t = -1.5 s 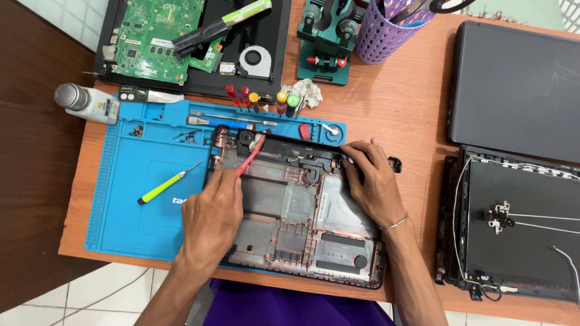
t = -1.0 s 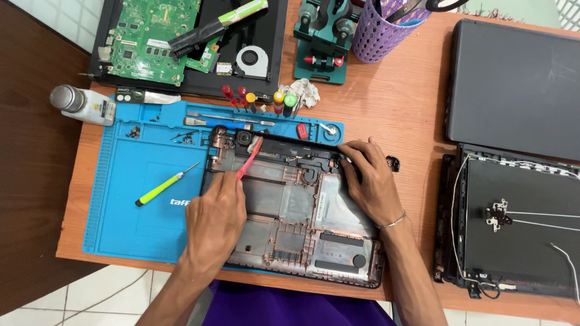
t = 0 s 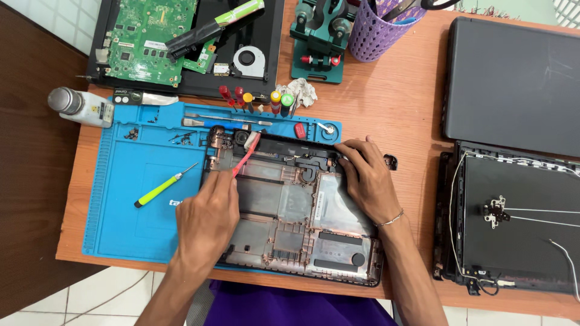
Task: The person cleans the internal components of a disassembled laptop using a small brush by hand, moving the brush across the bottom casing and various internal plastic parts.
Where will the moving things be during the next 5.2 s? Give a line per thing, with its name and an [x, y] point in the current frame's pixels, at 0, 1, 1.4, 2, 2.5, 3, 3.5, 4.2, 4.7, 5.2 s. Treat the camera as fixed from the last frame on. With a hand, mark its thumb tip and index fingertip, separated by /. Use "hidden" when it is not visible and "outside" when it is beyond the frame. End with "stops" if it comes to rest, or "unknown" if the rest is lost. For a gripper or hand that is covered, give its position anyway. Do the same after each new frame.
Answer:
pink toothbrush: [244, 159] [242, 160] [251, 167] [236, 160] [240, 165] [241, 158] [240, 163] [263, 165] [271, 152] [279, 153]
left hand: [233, 183]/[229, 183] [231, 179]/[226, 183] [242, 188]/[238, 189] [224, 181]/[220, 184] [226, 184]/[220, 188] [227, 172]/[219, 179] [230, 180]/[221, 186] [250, 182]/[243, 185] [249, 160]/[249, 156] [255, 157]/[253, 157]

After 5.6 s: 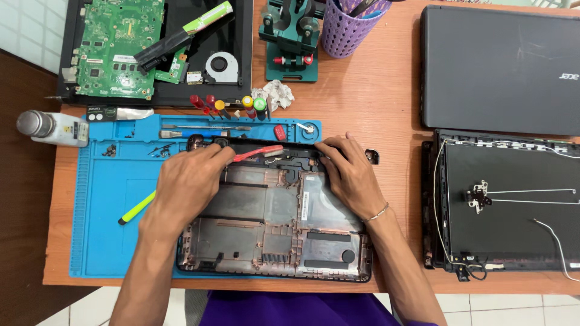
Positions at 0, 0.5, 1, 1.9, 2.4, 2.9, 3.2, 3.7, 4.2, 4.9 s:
pink toothbrush: [250, 154] [256, 164] [253, 176] [271, 179] [264, 188] [266, 187] [266, 186] [262, 180] [255, 188] [260, 200]
left hand: [219, 161]/[227, 155] [223, 175]/[229, 168] [222, 187]/[225, 185] [250, 192]/[246, 190] [241, 203]/[240, 198] [236, 203]/[242, 194] [238, 200]/[239, 194] [242, 195]/[236, 196] [235, 205]/[231, 206] [240, 216]/[236, 215]

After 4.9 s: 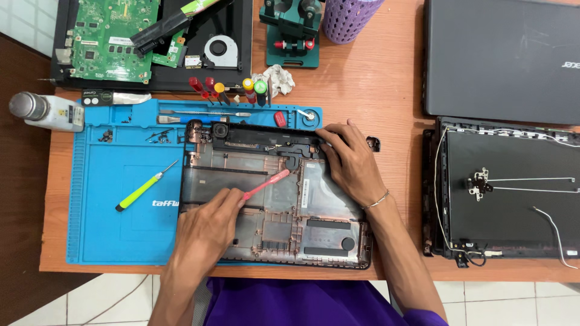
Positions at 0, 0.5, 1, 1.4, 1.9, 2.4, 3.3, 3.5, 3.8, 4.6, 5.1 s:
pink toothbrush: [260, 187] [261, 190] [249, 189] [246, 189] [247, 177] [243, 172] [245, 170] [247, 172] [250, 175] [247, 169] [246, 168]
left hand: [240, 203]/[236, 202] [239, 205]/[237, 204] [228, 202]/[226, 200] [224, 202]/[221, 201] [222, 185]/[220, 186] [220, 178]/[216, 178] [224, 180]/[221, 180] [224, 179]/[220, 178] [225, 181]/[224, 176] [224, 176]/[222, 173] [224, 175]/[223, 172]

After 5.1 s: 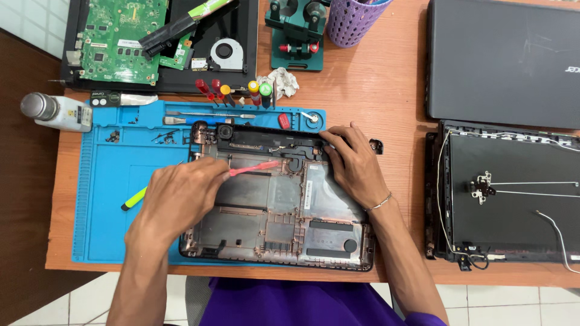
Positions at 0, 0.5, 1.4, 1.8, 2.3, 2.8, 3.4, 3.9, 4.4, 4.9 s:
pink toothbrush: [248, 169] [251, 168] [244, 166] [239, 166] [213, 169] [209, 172] [173, 163] [188, 170] [197, 171] [185, 171]
left hand: [226, 176]/[225, 173] [229, 173]/[226, 170] [219, 177]/[216, 175] [214, 178]/[212, 175] [189, 182]/[186, 182] [183, 185]/[184, 184] [154, 188]/[154, 184] [166, 189]/[165, 186] [176, 188]/[173, 187] [165, 191]/[165, 186]
right hand: [326, 149]/[322, 133] [326, 149]/[321, 133] [327, 149]/[322, 134] [326, 149]/[321, 134] [326, 148]/[321, 133] [326, 147]/[321, 133] [327, 146]/[322, 131] [328, 146]/[323, 132] [327, 148]/[321, 131] [255, 166]/[246, 147]

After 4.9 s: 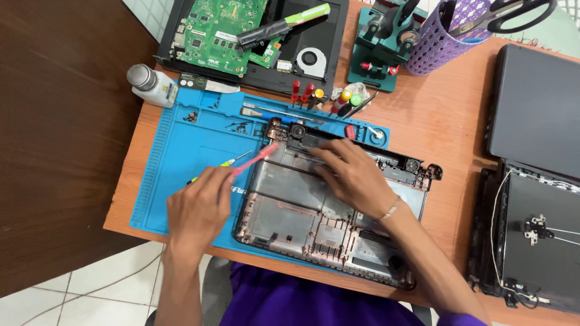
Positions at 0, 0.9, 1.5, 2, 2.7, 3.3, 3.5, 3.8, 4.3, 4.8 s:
pink toothbrush: [251, 162] [242, 162] [226, 172] [224, 173] [223, 175] [225, 177] [226, 176] [232, 172] [233, 172] [226, 172]
left hand: [231, 177]/[230, 173] [219, 178]/[218, 175] [206, 190]/[205, 186] [206, 193]/[204, 188] [204, 194]/[202, 189] [206, 194]/[205, 190] [207, 194]/[206, 189] [211, 190]/[210, 184] [211, 189]/[211, 183] [206, 189]/[205, 184]
right hand: [317, 171]/[313, 151] [291, 171]/[288, 155] [283, 170]/[282, 164] [283, 169]/[283, 157] [284, 170]/[283, 155] [281, 167]/[284, 162] [281, 167]/[282, 156] [280, 171]/[282, 158] [277, 176]/[274, 161] [275, 152]/[273, 143]

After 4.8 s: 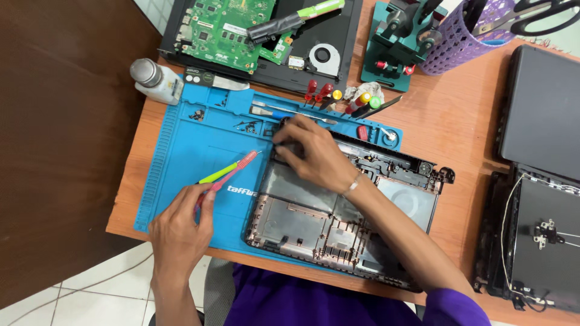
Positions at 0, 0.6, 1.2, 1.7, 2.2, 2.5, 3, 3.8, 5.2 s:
pink toothbrush: [231, 175] [226, 171] [259, 166] [266, 166] [266, 176] [273, 172] [280, 172] [272, 172] [269, 176]
left hand: [211, 193]/[209, 188] [210, 190]/[207, 181] [241, 181]/[241, 175] [252, 188]/[246, 191] [251, 192]/[246, 193] [256, 189]/[254, 189] [264, 190]/[262, 191] [256, 191]/[255, 190] [248, 188]/[247, 190]
right hand: [282, 153]/[280, 144] [299, 142]/[297, 134] [323, 173]/[333, 134] [329, 169]/[336, 132] stops

